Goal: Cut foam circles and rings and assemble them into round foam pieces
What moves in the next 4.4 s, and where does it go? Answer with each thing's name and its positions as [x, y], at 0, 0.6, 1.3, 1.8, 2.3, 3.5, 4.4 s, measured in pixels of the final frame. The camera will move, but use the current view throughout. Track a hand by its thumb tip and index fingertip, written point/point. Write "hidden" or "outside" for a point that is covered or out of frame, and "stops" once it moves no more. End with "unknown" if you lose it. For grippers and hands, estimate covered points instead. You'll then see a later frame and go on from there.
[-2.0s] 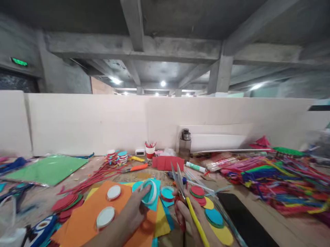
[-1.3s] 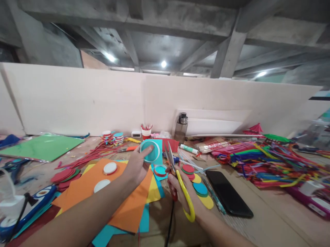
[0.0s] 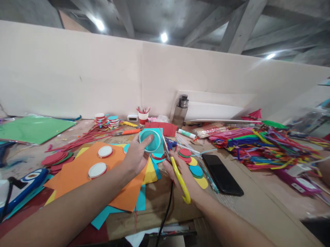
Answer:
left hand: [155, 135]/[152, 133] [155, 137]/[152, 134] [159, 139]/[155, 137] [159, 140]/[156, 138] [161, 141]/[157, 139] [162, 143]/[159, 140] [160, 145]/[160, 141]
right hand: [163, 164]/[161, 155] [162, 165]/[160, 160] [161, 164]/[161, 162] [163, 163]/[162, 161] [164, 163]/[163, 159] [166, 163]/[165, 159] [165, 163]/[165, 161]

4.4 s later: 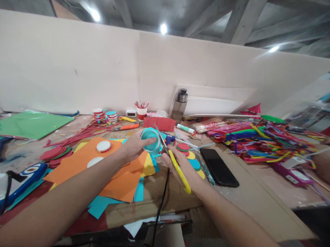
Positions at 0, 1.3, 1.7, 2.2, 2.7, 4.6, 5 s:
left hand: [158, 139]/[157, 135] [158, 138]/[157, 138] [158, 139]/[157, 139] [156, 139]/[157, 140] [156, 140]/[155, 140] [154, 137]/[151, 134] [152, 137]/[149, 134]

